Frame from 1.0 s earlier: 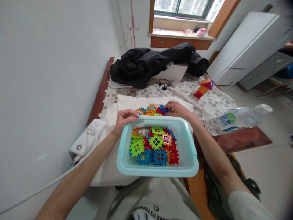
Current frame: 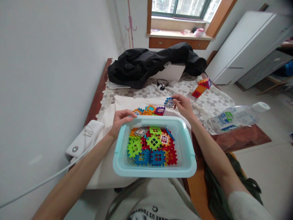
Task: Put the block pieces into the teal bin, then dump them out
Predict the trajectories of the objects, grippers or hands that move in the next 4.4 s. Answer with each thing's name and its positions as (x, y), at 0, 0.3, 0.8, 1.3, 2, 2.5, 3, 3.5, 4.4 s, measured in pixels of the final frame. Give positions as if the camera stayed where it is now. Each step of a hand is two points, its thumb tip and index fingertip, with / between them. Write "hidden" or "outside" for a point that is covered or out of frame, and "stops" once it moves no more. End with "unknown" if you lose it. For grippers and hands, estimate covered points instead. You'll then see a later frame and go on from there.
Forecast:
blue and gray block pieces: (169, 103) (164, 113) (161, 132) stops
green, red and purple block pieces: (158, 111) (158, 112) (157, 113) (159, 114) (174, 105) (141, 143) stops
orange and purple block pieces: hidden hidden hidden hidden (155, 111) (155, 111) (155, 112) (157, 113) (164, 110)
right hand: (172, 100)/(171, 99) (173, 108)/(169, 107) (159, 120)/(154, 112) (159, 121)/(155, 116) (177, 95)/(177, 102) (173, 112)/(164, 116) (154, 120)/(151, 115) (155, 119)/(152, 113) (160, 113)/(157, 108)

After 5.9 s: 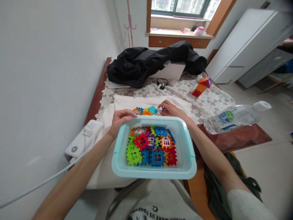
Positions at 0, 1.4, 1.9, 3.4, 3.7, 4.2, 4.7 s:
orange and purple block pieces: (163, 110) (157, 150) stops
orange and turquoise block pieces: (150, 111) (151, 111) (156, 111) (173, 103) (147, 136) stops
red and yellow block pieces: hidden hidden hidden (152, 113) (152, 113) (156, 113) (159, 113)
right hand: (161, 112)/(158, 109) (154, 119)/(149, 114) (156, 119)/(154, 110) (175, 102)/(166, 98) (180, 120)/(159, 107) (152, 121)/(150, 118) (156, 120)/(153, 115)

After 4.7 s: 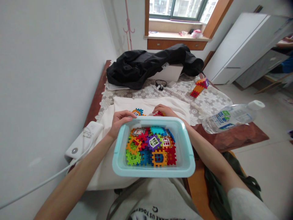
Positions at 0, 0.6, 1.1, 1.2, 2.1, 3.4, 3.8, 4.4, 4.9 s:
teal plastic bin: (153, 147) (155, 148) (154, 151) (155, 152) (155, 152) (155, 152) (155, 152) (156, 155) (155, 151)
red and yellow block pieces: (158, 114) (171, 104) (158, 151) (158, 151) (158, 151) (158, 151) (158, 151) (158, 151) hidden
red and orange block pieces: hidden hidden hidden hidden (145, 113) (148, 111) (154, 108) (159, 97) (137, 148)
left hand: (133, 119)/(135, 118) (133, 119)/(136, 118) (131, 117)/(135, 119) (127, 111)/(134, 114) (144, 113)/(145, 110) (143, 118)/(145, 108) (139, 111)/(141, 109) (134, 119)/(141, 114) (136, 119)/(141, 115)
right hand: (155, 121)/(153, 116) (169, 104)/(168, 97) (151, 114)/(147, 108) (149, 118)/(145, 111) (150, 122)/(148, 103) (150, 120)/(145, 108) (154, 110)/(151, 107) (161, 101)/(164, 98) (153, 116)/(149, 108)

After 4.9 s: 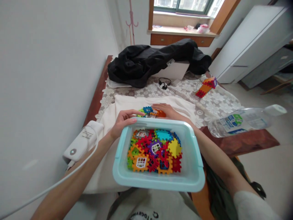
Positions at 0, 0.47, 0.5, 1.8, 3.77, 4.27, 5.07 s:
teal plastic bin: (158, 154) (158, 146) stops
orange and blue block pieces: (154, 112) (157, 108) (159, 107) (177, 147) stops
gray and orange block pieces: hidden hidden hidden (150, 113) hidden (161, 112) (159, 133)
right hand: (156, 117)/(152, 108) (159, 109)/(160, 110) (160, 107)/(161, 109) (154, 118)/(149, 113) unknown

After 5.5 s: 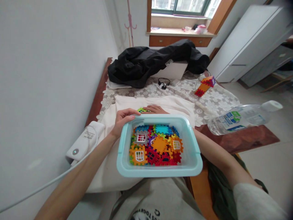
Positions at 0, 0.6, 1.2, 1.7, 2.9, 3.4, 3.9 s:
blue, gray and green block pieces: hidden (144, 113) (147, 112) (159, 105) (176, 152) stops
right hand: (149, 119)/(143, 113) (149, 119)/(145, 116) (150, 118)/(147, 114) (158, 103)/(158, 106) (150, 121)/(147, 118) unknown

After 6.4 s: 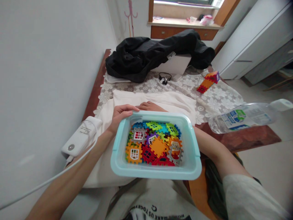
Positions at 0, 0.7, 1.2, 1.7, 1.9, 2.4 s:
blue and green block pieces: hidden hidden (141, 110) (143, 110) (145, 109) (159, 100)

